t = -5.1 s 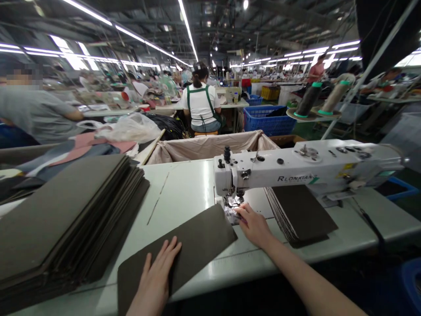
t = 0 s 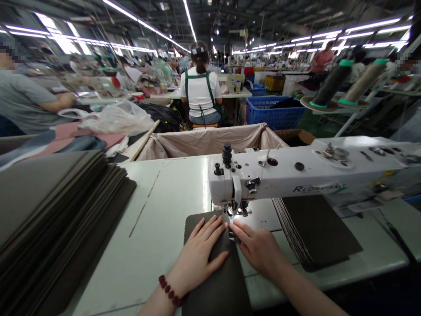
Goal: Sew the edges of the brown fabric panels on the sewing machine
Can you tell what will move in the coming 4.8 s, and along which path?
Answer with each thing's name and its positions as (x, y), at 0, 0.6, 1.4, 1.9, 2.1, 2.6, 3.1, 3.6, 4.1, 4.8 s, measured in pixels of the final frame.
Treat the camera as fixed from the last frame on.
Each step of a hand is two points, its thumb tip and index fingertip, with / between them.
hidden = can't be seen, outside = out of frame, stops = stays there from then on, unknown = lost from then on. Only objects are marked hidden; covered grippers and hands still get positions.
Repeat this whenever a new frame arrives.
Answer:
brown fabric panel: (214, 272) (213, 271) (211, 270) (207, 252) (207, 244) (207, 230) (205, 210) (202, 196) (200, 187) (200, 186)
left hand: (225, 252)/(229, 225) (224, 253)/(228, 227) (219, 248)/(227, 229) (217, 246)/(224, 228) (217, 246)/(223, 228) (215, 245)/(222, 229) (215, 245)/(222, 229) (216, 241)/(221, 223) (220, 237)/(219, 213) (220, 237)/(219, 212)

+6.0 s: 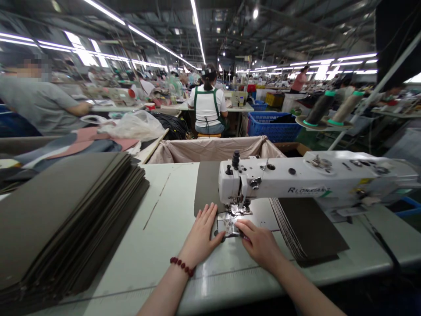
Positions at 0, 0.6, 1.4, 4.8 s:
brown fabric panel: (209, 188) (193, 223) (196, 283) (94, 180)
brown fabric panel: (311, 225) (311, 225) (311, 225) (245, 291)
small thread snips: hidden (237, 228) (282, 265) hidden
left hand: (222, 231)/(218, 206) (193, 226)/(189, 212) (240, 303)/(248, 275) (258, 291)/(269, 262)
right hand: (246, 239)/(235, 225) (246, 238)/(236, 226) (277, 267)/(275, 268) unknown

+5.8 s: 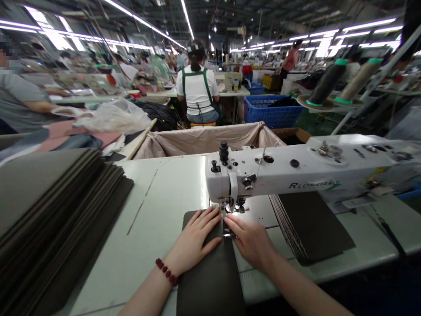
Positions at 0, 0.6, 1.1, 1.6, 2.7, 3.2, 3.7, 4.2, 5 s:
brown fabric panel: (209, 268) (208, 265) (210, 266) (210, 264) (205, 231) (204, 211) (201, 197) (198, 185) (198, 185)
left hand: (220, 239)/(224, 217) (220, 238)/(224, 216) (219, 237)/(224, 216) (217, 237)/(223, 219) (216, 237)/(222, 220) (215, 236)/(222, 221) (216, 236)/(222, 219) (216, 230)/(220, 211) (214, 228)/(215, 206)

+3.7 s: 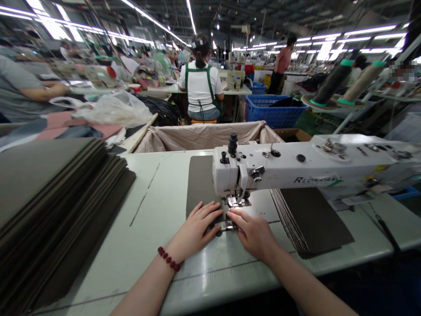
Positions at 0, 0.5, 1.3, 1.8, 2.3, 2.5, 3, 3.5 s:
brown fabric panel: (205, 190) (203, 179) (202, 178) (179, 214) (180, 275) (182, 282) (188, 282) (178, 284)
small thread snips: hidden hidden hidden (238, 226) (245, 219) (275, 249) (267, 295) (271, 284)
left hand: (219, 228)/(225, 213) (219, 223)/(223, 204) (218, 221)/(219, 199) (184, 211)/(173, 193) (175, 283)/(189, 259) (218, 290)/(217, 260) (252, 291)/(254, 294) (240, 298)/(241, 305)
right hand: (242, 229)/(228, 213) (241, 229)/(228, 214) (241, 230)/(228, 215) (243, 231)/(230, 215) (249, 228)/(241, 217) (269, 250)/(266, 248) (272, 308)/(274, 311) (273, 297)/(275, 304)

